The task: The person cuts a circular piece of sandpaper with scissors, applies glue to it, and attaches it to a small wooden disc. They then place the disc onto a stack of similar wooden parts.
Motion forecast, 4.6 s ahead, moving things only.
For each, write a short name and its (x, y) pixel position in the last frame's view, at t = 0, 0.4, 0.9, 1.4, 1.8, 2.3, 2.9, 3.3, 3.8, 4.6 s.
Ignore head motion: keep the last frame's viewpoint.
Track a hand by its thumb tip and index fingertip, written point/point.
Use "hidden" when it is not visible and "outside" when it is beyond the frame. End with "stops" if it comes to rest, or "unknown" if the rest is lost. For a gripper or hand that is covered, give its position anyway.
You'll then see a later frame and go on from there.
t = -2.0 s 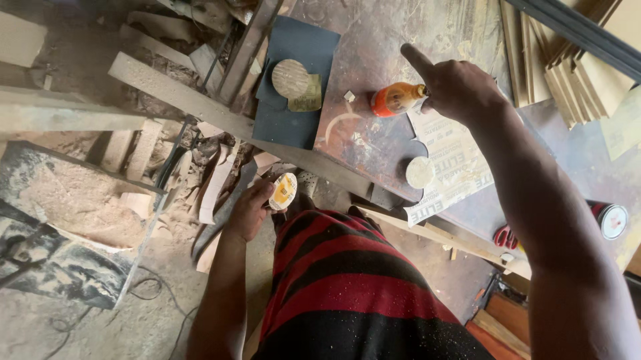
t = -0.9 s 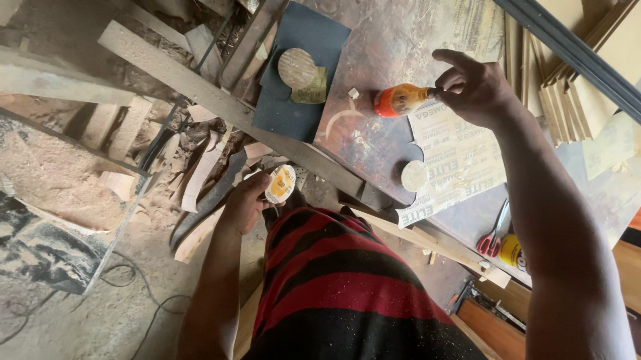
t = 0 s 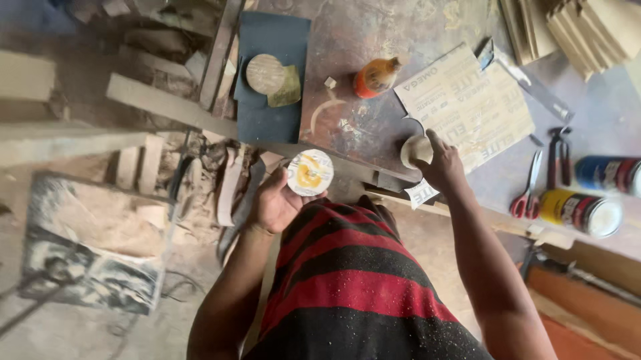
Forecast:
round sandpaper piece with glue: (311, 172) (405, 186) (537, 327) outside outside outside outside hidden hidden outside
layered wooden disc: (417, 152) (459, 188) outside outside outside outside outside outside outside outside
left hand: (279, 170)/(309, 157) (386, 164)/(408, 169) (560, 310)/(546, 317) outside outside outside outside outside outside outside
right hand: (412, 161)/(430, 128) (448, 195)/(464, 181) outside outside outside outside outside outside outside outside

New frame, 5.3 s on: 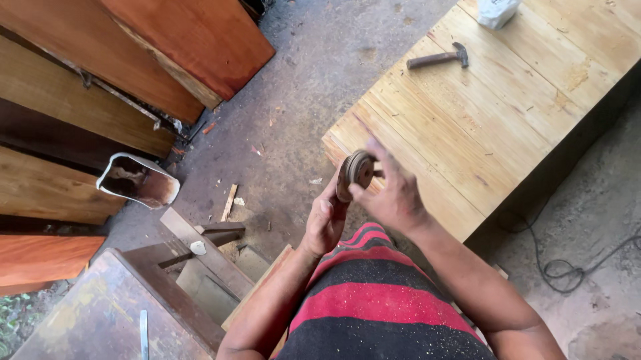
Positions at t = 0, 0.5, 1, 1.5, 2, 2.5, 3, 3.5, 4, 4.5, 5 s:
round sandpaper piece with glue: (343, 183) (346, 176) (355, 175) (359, 168) (363, 170) (367, 165) (362, 169) hidden hidden hidden (361, 166)
layered wooden disc: (358, 172) (361, 170) (372, 165) (374, 158) (380, 156) (381, 157) (372, 165) (379, 152) (386, 161) (386, 146) (378, 133)
left hand: (326, 203)/(349, 159) (313, 177)/(357, 156) (325, 182)/(361, 154) (338, 191)/(363, 149) (330, 178)/(368, 151) (347, 191)/(375, 144) (338, 187)/(374, 147) (382, 221)/(370, 145) (398, 220)/(383, 142) (388, 207)/(375, 138) (341, 169)/(365, 151)
right hand: (352, 186)/(371, 139) (358, 188)/(373, 135) (365, 181)/(384, 127) (364, 176)/(392, 122) (373, 177)/(392, 124) (372, 174)/(398, 120) (365, 175)/(388, 124) (384, 168)/(396, 131) (396, 169)/(396, 134) (396, 155)/(411, 116) (371, 149)/(409, 107)

